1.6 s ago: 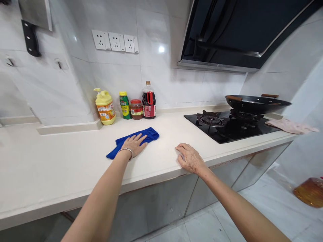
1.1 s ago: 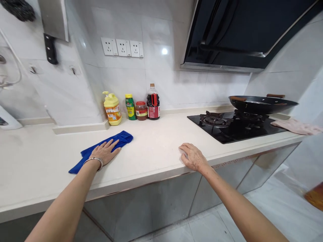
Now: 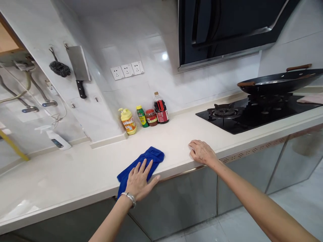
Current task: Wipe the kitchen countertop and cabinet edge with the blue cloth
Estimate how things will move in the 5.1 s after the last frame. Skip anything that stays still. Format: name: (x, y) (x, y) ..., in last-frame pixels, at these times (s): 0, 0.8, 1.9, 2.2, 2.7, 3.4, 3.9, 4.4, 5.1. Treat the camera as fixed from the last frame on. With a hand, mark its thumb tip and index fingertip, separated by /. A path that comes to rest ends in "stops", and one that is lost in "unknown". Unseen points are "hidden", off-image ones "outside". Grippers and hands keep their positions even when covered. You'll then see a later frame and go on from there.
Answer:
blue cloth: (140, 169) (168, 142) (131, 154) (128, 160) (131, 167) (170, 152) (172, 143) (157, 145) (134, 162)
left hand: (159, 175)/(152, 160) (181, 143)/(178, 137) (144, 152)/(141, 146) (142, 157)/(138, 150) (146, 166)/(143, 156) (186, 158)/(186, 148) (184, 144)/(184, 138) (168, 146)/(167, 139) (149, 161)/(147, 153)
right hand: (193, 150)/(190, 148) (194, 149)/(190, 145) (194, 150)/(190, 146) (194, 150)/(191, 147) (193, 150)/(191, 147) (195, 148)/(191, 144) (195, 148)/(191, 138) (194, 149)/(190, 144) (193, 149)/(190, 147)

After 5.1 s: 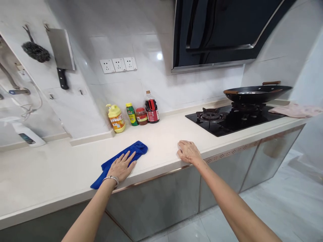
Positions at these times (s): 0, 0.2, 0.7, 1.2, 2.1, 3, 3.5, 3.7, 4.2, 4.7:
blue cloth: (120, 162) (120, 165) (135, 165) (157, 152) (151, 141) (99, 163) (98, 175) (108, 174) (148, 161) (159, 149)
left hand: (135, 162)/(134, 153) (136, 166)/(136, 155) (148, 170)/(150, 160) (170, 155)/(172, 148) (163, 141)/(162, 136) (115, 158)/(114, 151) (112, 175)/(115, 165) (119, 177)/(121, 166) (162, 168)/(164, 158) (172, 152)/(173, 145)

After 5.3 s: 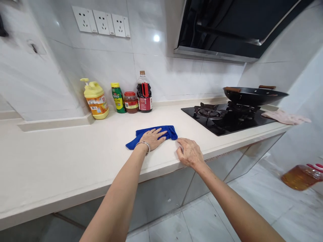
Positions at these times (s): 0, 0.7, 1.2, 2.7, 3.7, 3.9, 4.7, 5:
blue cloth: (130, 142) (108, 138) (65, 159) (144, 153) (129, 139) (116, 141) (74, 165) (71, 171)

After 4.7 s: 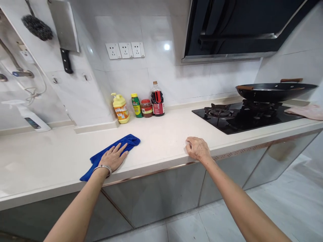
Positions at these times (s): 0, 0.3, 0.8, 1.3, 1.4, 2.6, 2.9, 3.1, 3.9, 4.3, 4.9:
blue cloth: (111, 155) (109, 159) (133, 160) (158, 154) (156, 155) (89, 160) (109, 149) (121, 144) (155, 145) (153, 150) (129, 155)
left hand: (127, 152)/(125, 144) (128, 156)/(125, 147) (147, 163)/(148, 152) (171, 162)/(175, 152) (166, 164)/(172, 154) (104, 156)/(105, 148) unknown
right hand: (189, 145)/(186, 143) (188, 144)/(186, 144) (189, 145)/(186, 144) (189, 143)/(186, 143) (189, 144)/(186, 143) (190, 145)/(187, 143) (190, 145)/(187, 143) (190, 145)/(187, 143) (189, 145)/(186, 141) (185, 143)/(186, 142) (183, 141)/(185, 140)

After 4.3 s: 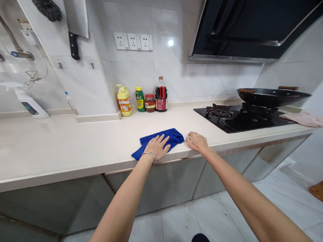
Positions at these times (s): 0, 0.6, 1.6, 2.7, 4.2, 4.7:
blue cloth: (158, 143) (134, 146) (117, 140) (153, 140) (147, 147) (164, 143)
left hand: (170, 145)/(168, 137) (148, 148)/(147, 139) (132, 135)/(128, 130) (166, 141)/(163, 133) (165, 151)/(163, 140) (182, 147)/(179, 137)
right hand: (189, 138)/(188, 137) (187, 136)/(188, 135) (187, 136)/(188, 137) (187, 136)/(188, 135) (187, 136)/(188, 136) (191, 132)/(190, 134)

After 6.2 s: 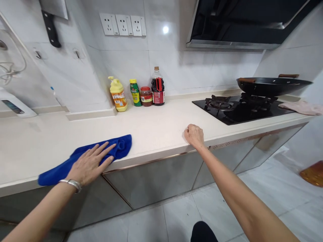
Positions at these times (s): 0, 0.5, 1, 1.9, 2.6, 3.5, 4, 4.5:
blue cloth: (87, 159) (152, 146) (165, 144) (65, 167) (134, 157) (129, 152) (95, 155) (100, 143)
left hand: (116, 157)/(118, 144) (170, 154)/(171, 140) (178, 154)/(179, 140) (90, 173)/(92, 153) (149, 163)/(147, 147) (144, 157)/(145, 144) (116, 149)/(116, 140) (119, 134)/(115, 129)

